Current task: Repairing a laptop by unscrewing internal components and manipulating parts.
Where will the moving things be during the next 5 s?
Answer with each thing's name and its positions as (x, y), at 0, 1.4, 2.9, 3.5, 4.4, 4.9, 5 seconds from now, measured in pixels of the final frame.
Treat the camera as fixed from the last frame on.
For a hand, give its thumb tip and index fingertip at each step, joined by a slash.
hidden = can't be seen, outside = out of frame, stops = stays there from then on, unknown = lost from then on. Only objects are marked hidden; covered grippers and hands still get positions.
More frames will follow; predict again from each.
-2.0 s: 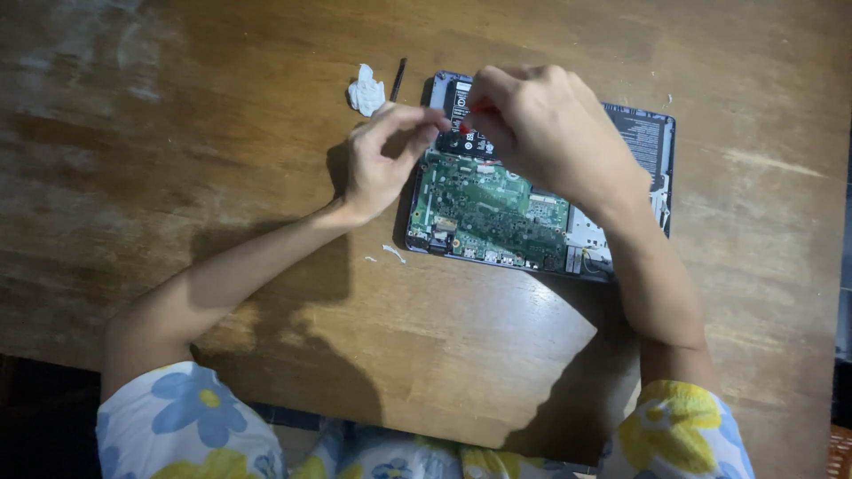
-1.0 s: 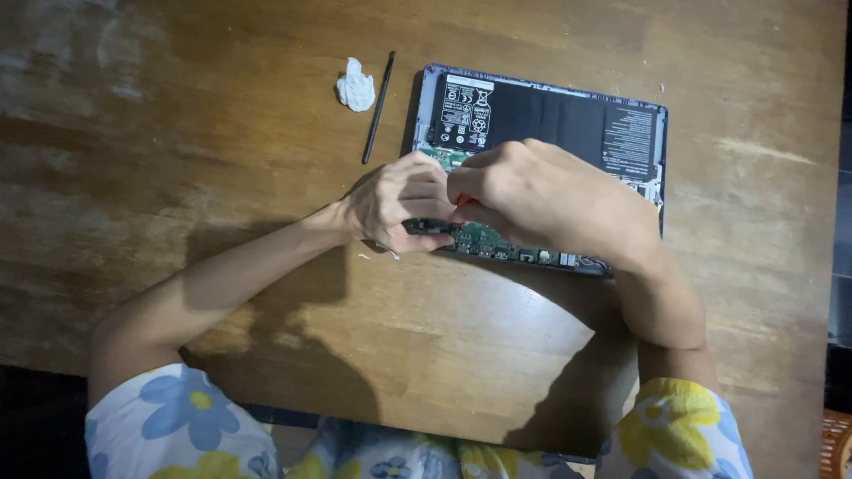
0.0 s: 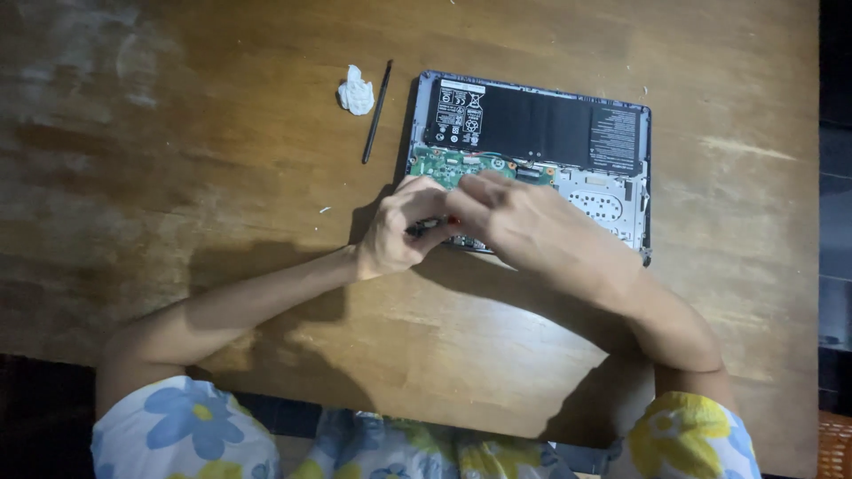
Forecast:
left hand: (457, 224)/(455, 219) (459, 228)/(450, 222) (460, 226)/(454, 217) (461, 229)/(452, 219) (460, 232)/(466, 214) (475, 238)/(454, 213) (475, 234)/(464, 210)
right hand: (486, 218)/(455, 215) (451, 236)/(459, 224) (454, 224)/(464, 216) (461, 241)/(465, 228) (473, 226)/(473, 224) (453, 236)/(469, 221) (457, 229)/(470, 221)

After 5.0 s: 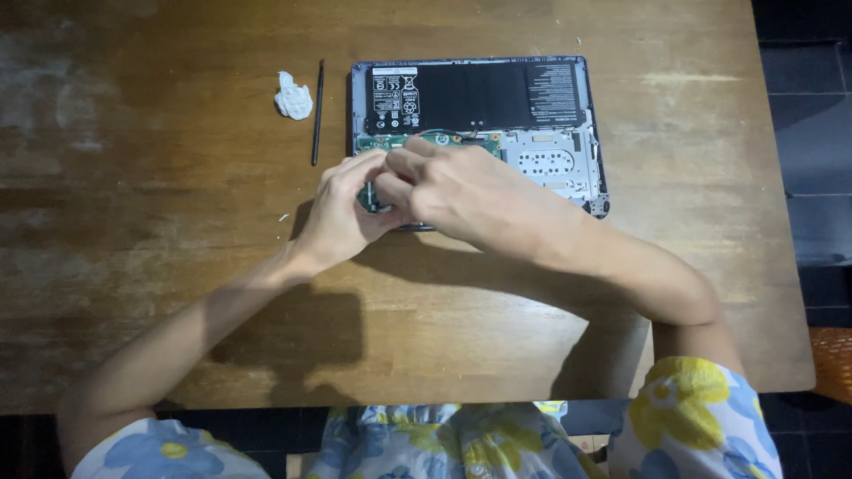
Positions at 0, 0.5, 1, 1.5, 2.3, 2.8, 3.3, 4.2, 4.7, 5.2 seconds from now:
red-handled screwdriver: hidden (418, 198) (483, 149) (495, 168) (482, 182) (483, 182) (491, 180) (474, 169) (482, 194) (486, 188)
left hand: (423, 210)/(406, 188) (427, 209)/(422, 170) (449, 188)/(447, 173) (479, 175)/(483, 157) (477, 203)/(486, 175) (476, 201)/(487, 177) (486, 199)/(487, 189) (487, 197)/(481, 181) (488, 205)/(484, 194) (487, 200)/(482, 189)
right hand: (398, 206)/(409, 196) (422, 192)/(427, 187) (496, 135)/(503, 134) (502, 149)/(519, 149) (481, 165)/(503, 168) (474, 172)/(513, 175) (487, 186)/(485, 179) (487, 180)/(493, 163) (485, 194)/(493, 193) (484, 189)/(494, 182)

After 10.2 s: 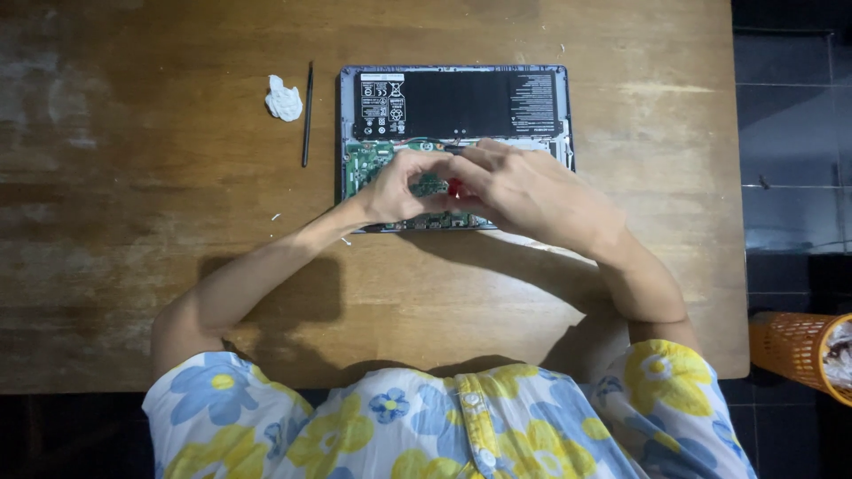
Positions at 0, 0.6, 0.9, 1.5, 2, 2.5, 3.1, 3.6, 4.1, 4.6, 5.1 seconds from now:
red-handled screwdriver: (457, 190) (460, 193) (462, 186) (488, 139) (480, 156) (526, 200) (526, 207) (524, 211) (530, 205) (535, 200) (531, 205)
left hand: (464, 207)/(468, 198) (463, 206)/(461, 199) (460, 202)/(467, 181) (452, 162)/(463, 149) (457, 173)/(471, 151) (516, 217)/(532, 188) (522, 214)/(537, 205) stops
right hand: (449, 199)/(459, 188) (459, 197)/(463, 189) (465, 190)/(470, 179) (500, 137)/(511, 128) (480, 148)/(503, 142) (537, 198)/(542, 188) (536, 206)/(541, 199) (534, 212)/(533, 212) (537, 208)/(536, 212) (535, 211)/(546, 199) (533, 212)/(544, 208)

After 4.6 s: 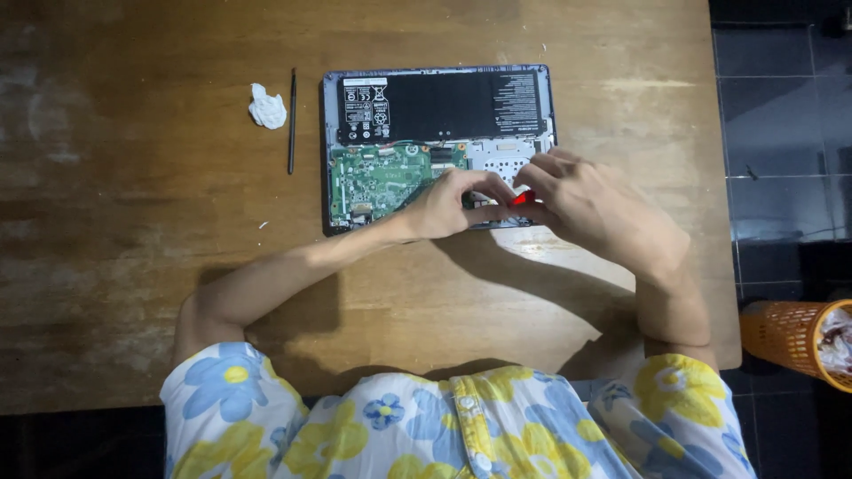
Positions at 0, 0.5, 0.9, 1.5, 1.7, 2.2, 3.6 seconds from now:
right hand: (520, 210)/(531, 199) (518, 212)/(529, 207) (527, 208)/(538, 208) (517, 218)/(520, 206) (515, 219)/(514, 211) (510, 219)/(521, 206) (515, 213)/(522, 208)

